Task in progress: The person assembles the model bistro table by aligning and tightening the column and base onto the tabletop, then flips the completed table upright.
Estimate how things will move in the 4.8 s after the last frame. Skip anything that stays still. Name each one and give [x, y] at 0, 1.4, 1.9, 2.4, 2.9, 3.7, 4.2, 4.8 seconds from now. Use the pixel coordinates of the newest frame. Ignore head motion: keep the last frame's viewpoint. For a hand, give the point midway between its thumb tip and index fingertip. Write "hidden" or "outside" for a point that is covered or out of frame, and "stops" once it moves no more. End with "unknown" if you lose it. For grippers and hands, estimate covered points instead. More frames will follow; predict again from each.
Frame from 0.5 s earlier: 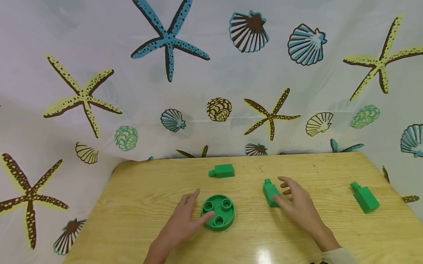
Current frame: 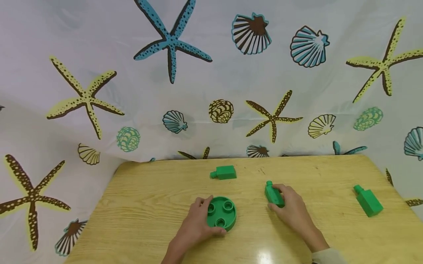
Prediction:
green square leg with threaded tip: [274, 195] [261, 193] [258, 193] [249, 196] [238, 196] [234, 200] stops
right hand: [254, 188] [246, 186] [244, 185] [236, 185] [225, 184] [220, 189] [217, 193] [216, 194]

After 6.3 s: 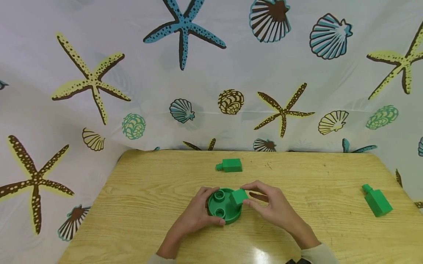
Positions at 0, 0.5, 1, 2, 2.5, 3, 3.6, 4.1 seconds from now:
right hand: [228, 189] [224, 189] [224, 186] [220, 182] [227, 181] [229, 183] [228, 189] [226, 193]

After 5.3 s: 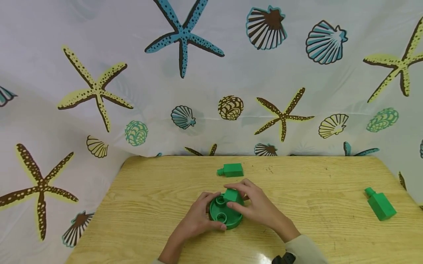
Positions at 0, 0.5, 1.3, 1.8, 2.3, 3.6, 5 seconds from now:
round green base with three sockets: [226, 211] [226, 211] [226, 211] [226, 210] [226, 211] [231, 212] [238, 197]
green square leg with threaded tip: [233, 200] [236, 199] [240, 202] [241, 202] [241, 202] [240, 206] [228, 196]
green square leg with threaded tip: [231, 170] [231, 170] [231, 170] [231, 170] [231, 170] [231, 170] [270, 177]
left hand: [212, 199] [212, 200] [212, 200] [214, 199] [213, 200] [233, 196] [217, 186]
right hand: [214, 189] [220, 186] [228, 189] [227, 192] [225, 193] [223, 164] [258, 167]

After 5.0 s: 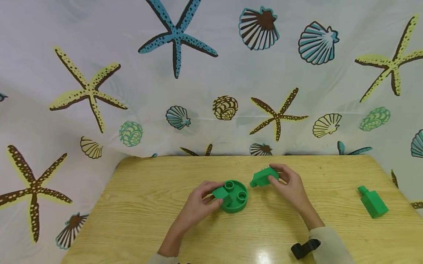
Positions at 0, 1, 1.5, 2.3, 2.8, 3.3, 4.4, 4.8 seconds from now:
green square leg with threaded tip: [264, 177] [253, 186] [250, 189] [249, 188] [249, 189] [249, 191] [248, 194] [246, 195]
right hand: [253, 167] [241, 175] [237, 178] [234, 179] [233, 181] [234, 181] [238, 182] [238, 184]

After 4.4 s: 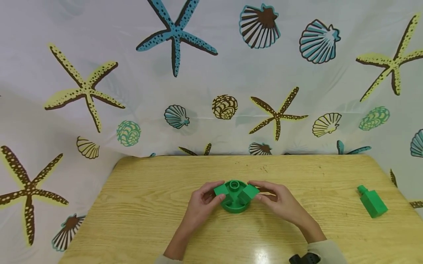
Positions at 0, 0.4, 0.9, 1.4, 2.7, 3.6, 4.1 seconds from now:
right hand: [237, 182] [238, 184] [229, 186] [227, 184] [226, 178] [235, 181] [234, 185]

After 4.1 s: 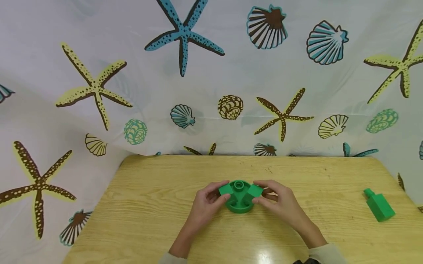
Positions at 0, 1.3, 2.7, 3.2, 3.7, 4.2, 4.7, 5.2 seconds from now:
round green base with three sockets: [239, 197] [239, 197] [243, 195] [245, 195] [245, 196] [247, 195] stops
green square leg with threaded tip: [228, 193] [228, 193] [227, 187] [232, 179] [235, 177] [241, 174] [246, 174] [246, 175]
green square leg with threaded tip: [252, 194] [251, 195] [252, 197] [246, 200] [241, 200] [238, 195] stops
green square leg with threaded tip: [379, 205] [379, 205] [379, 205] [376, 207] [373, 209] [354, 198] [321, 190] [298, 183]
left hand: [217, 183] [218, 181] [242, 188] [239, 191] [236, 192] [230, 188] [230, 186] [227, 182]
right hand: [239, 185] [246, 186] [357, 189] unknown

